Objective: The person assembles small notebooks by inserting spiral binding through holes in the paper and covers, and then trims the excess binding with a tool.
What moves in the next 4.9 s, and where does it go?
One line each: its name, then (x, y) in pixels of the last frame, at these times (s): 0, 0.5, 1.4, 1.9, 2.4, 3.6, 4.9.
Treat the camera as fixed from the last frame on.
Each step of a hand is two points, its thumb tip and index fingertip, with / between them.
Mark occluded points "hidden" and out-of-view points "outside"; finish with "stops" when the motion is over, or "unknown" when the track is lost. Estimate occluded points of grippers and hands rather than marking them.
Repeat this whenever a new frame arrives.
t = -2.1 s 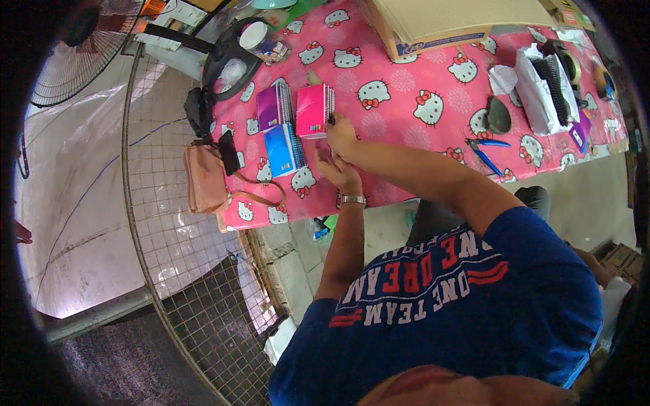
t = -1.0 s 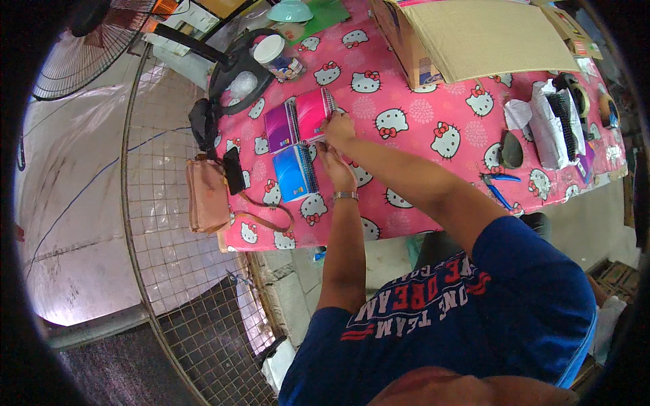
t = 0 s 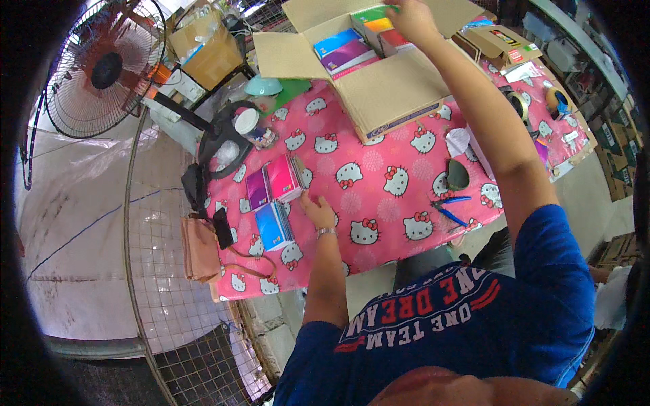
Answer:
stack of red unbound notebooks: (396, 40) (396, 40) (396, 40) (416, 27) (416, 32) (371, 62) (409, 219)
left hand: (319, 195)/(307, 188) (359, 34)/(364, 34) outside/(406, 12) (401, 20)/(395, 25) (403, 32)/(397, 30) (339, 88)/(336, 74) (397, 215)/(385, 209)
right hand: (389, 15)/(390, 6) (416, 39)/(450, 10) (413, 38)/(448, 12) (417, 37)/(450, 12) (418, 38)/(448, 12) (427, 89)/(428, 71) (459, 168)/(459, 164)

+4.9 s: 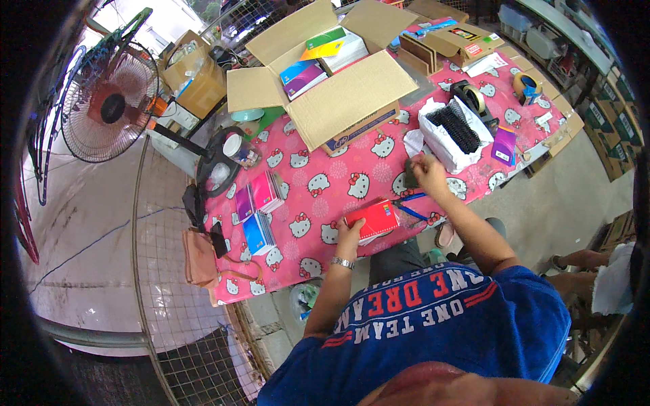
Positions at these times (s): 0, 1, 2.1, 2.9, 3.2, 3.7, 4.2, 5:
dark green bowl-shaped object: (410, 176) (410, 176) (410, 176) (410, 176) (410, 176) (410, 176) (410, 176) (390, 198)
black spiral binding coil: hidden (450, 123) hidden (394, 208) (394, 213) (392, 211) (391, 208) hidden
left hand: (361, 218)/(352, 214) (379, 226)/(380, 217) (383, 214)/(378, 206) (382, 221)/(380, 215) (384, 222)/(381, 216) (386, 221)/(382, 212) (387, 225)/(384, 216) (382, 223)/(370, 216)
right hand: (414, 167)/(415, 164) (445, 133)/(449, 126) (391, 223)/(388, 210) (404, 213)/(393, 209) (400, 221)/(393, 212) (403, 220)/(392, 209) (399, 220)/(387, 205) (393, 210)/(385, 206)

